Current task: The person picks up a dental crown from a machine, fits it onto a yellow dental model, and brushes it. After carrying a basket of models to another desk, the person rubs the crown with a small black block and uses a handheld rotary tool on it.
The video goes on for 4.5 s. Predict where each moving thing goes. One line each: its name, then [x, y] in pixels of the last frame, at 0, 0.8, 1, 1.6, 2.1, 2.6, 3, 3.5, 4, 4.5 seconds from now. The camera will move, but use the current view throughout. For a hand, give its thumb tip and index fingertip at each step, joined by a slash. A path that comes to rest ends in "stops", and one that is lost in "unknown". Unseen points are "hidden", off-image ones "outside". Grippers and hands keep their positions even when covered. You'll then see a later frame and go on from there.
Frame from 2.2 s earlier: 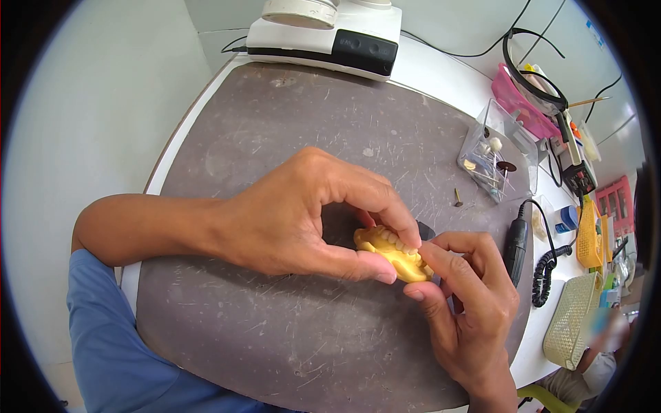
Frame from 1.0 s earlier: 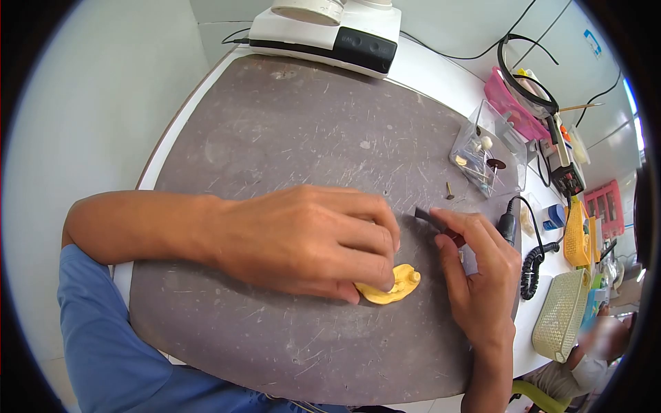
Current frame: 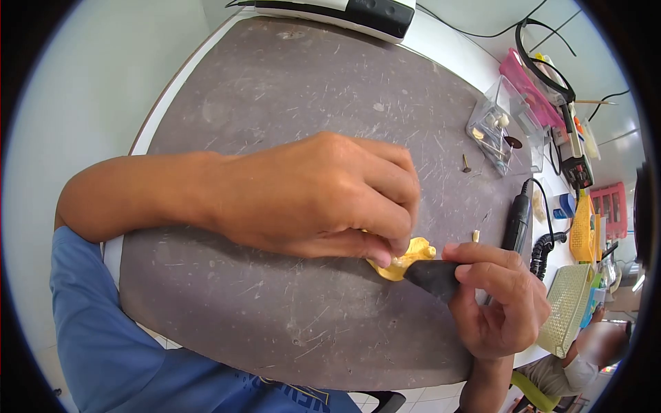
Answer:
small dark square sheet: [433, 278] [426, 276] [419, 286] [418, 286] [423, 273] [421, 272] [420, 270] [415, 272] [411, 280] [412, 279]
right hand: [447, 268]/[460, 261] [442, 272]/[447, 263] [431, 290]/[439, 280] [431, 291]/[439, 281] [436, 275]/[445, 270] [434, 272]/[443, 266] [442, 269]/[443, 258] [420, 278]/[425, 256] [413, 282]/[412, 261] [417, 281]/[417, 263]

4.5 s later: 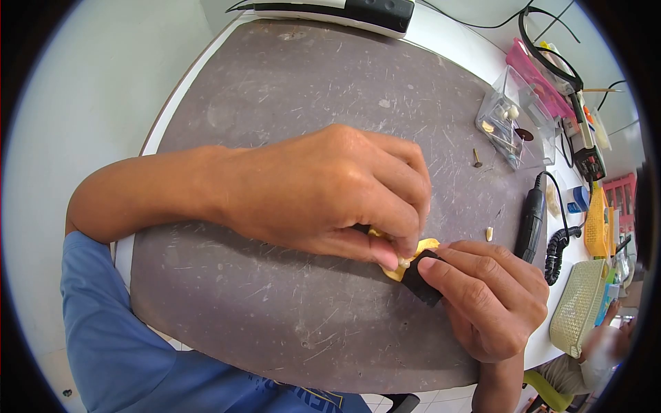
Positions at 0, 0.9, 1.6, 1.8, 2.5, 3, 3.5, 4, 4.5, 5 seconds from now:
yellow dental model: [401, 262] [392, 240] [401, 271] [400, 272] [401, 276] stops
small dark square sheet: [421, 280] [486, 239] [451, 273] [443, 276] [436, 284] [441, 276] [440, 271] [446, 260] [447, 266] [453, 269]
left hand: [386, 271]/[398, 250] [372, 262]/[429, 237] [394, 248]/[402, 233] [393, 246]/[392, 232] [390, 248]/[389, 232] [390, 251]/[387, 233] [391, 249]/[389, 230] [390, 250]/[390, 231] [396, 247]/[402, 229] [396, 248]/[402, 229]
right hand: [427, 282]/[426, 263] [488, 258]/[497, 231] [468, 270]/[471, 267] [454, 274]/[459, 269] [451, 281]/[458, 281] [448, 269]/[454, 269] [447, 265]/[454, 263] [450, 258]/[452, 244] [438, 274]/[429, 240] [458, 276]/[436, 242]

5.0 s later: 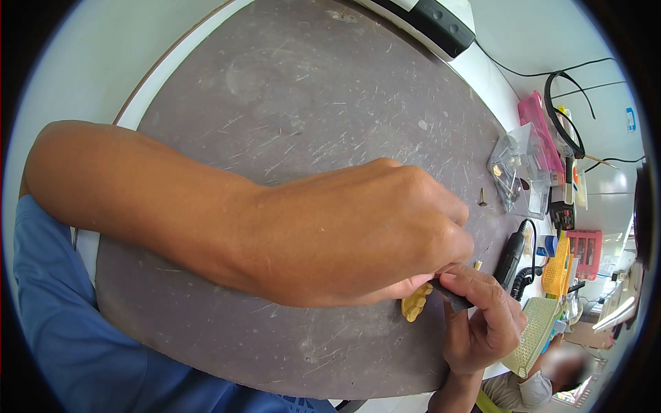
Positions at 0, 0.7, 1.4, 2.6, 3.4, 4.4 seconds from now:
yellow dental model: [416, 301] [391, 296] [407, 314] [423, 276] stops
small dark square sheet: [451, 294] [463, 240] stops
black handheld rotary tool: [510, 260] [510, 260] [510, 260] [510, 260] [510, 260] [521, 302]
left hand: [415, 273]/[430, 259] [387, 278]/[432, 284] [386, 302]/[414, 299] [420, 373]/[428, 362] [416, 369]/[423, 360] [417, 366]/[432, 360]
right hand: [454, 300]/[448, 272] [409, 310]/[439, 299] [395, 325]/[424, 310] [530, 275]/[527, 296] [566, 220]/[567, 227] [503, 327]/[480, 341]

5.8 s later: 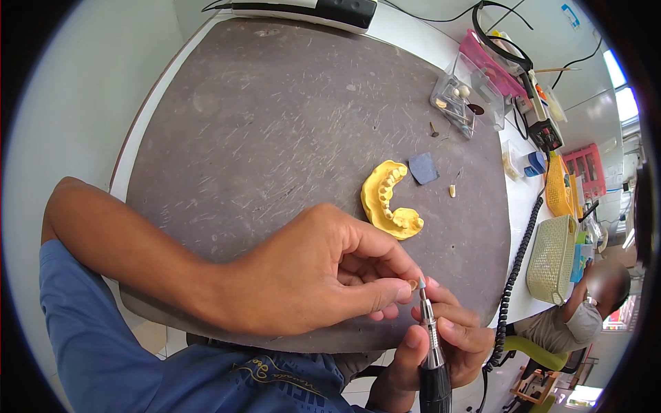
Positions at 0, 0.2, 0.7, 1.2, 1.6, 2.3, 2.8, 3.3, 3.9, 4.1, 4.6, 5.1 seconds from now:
small ivory dental crown: [412, 284] [412, 283] [412, 283] [413, 283] [414, 283] [414, 282] [414, 281] [414, 282] [406, 186] [401, 152] [391, 143] [431, 149]
black handheld rotary tool: [433, 361] [431, 361] [428, 359] [427, 359] [428, 359] [426, 357] [425, 357] [450, 356] [495, 211] [491, 211] hidden hidden
right hand: [395, 329]/[446, 318] [392, 328]/[444, 318] [398, 323]/[446, 317] [395, 325]/[445, 318] [398, 328]/[444, 321] [397, 326]/[440, 321] [396, 326]/[439, 319] [430, 322]/[466, 313] [483, 231]/[500, 213] [483, 226]/[505, 208] [381, 188]/[412, 155] [436, 160]/[437, 145]

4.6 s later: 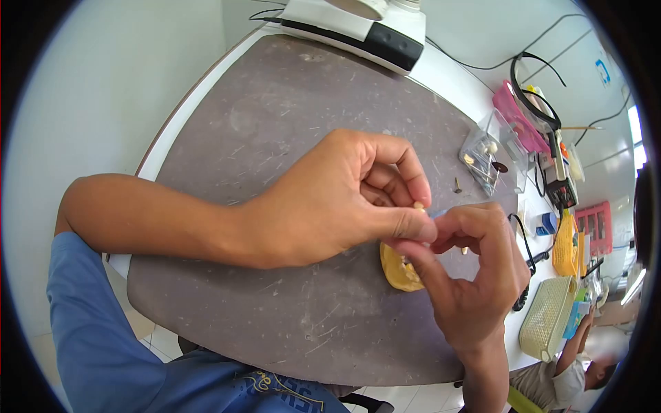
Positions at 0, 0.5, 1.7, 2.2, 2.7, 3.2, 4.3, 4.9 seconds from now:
yellow dental model: [401, 268] [401, 268] [402, 162] [432, 209] [435, 214] [435, 217] [435, 227] [436, 232]
small ivory dental crown: [419, 206] [453, 210] [434, 231] [451, 227] [451, 228] hidden hidden hidden
left hand: [428, 228]/[418, 207] [413, 264]/[427, 184] [396, 181]/[403, 115] [422, 233]/[437, 165] [426, 234]/[437, 170] [425, 231]/[437, 175] [428, 215]/[444, 184] [441, 210]/[435, 202]
right hand: [402, 246]/[436, 221] [456, 221]/[459, 208] [435, 251]/[443, 231] [445, 238]/[461, 218] [445, 240]/[465, 217] [469, 221]/[464, 215] [457, 232]/[446, 230] [456, 231]/[443, 233]

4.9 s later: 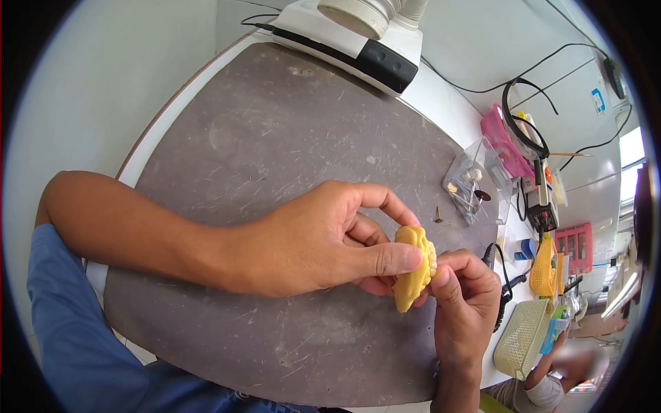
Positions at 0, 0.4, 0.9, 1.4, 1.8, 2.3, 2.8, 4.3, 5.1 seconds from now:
yellow dental model: [414, 267] [413, 271] [414, 248] [377, 269] [391, 279] [387, 278] [386, 280] [381, 279] [381, 278]
small dark square sheet: [420, 248] [420, 248] [420, 248] [420, 248] [423, 251] [422, 274] [411, 282] [396, 302] [394, 300]
left hand: [421, 255]/[415, 238] [429, 249]/[410, 243] [411, 269]/[419, 216] [354, 287]/[384, 240] [369, 291]/[390, 273] [366, 275]/[383, 266] [369, 276]/[381, 270] [366, 280]/[376, 268] [364, 274]/[384, 265]
right hand: [434, 269]/[421, 268] [436, 268]/[421, 268] [416, 278]/[424, 266] [400, 289]/[412, 262] [437, 261]/[436, 237] [442, 271]/[444, 266] [419, 296]/[425, 286] [407, 301]/[408, 299] [410, 300]/[409, 296]

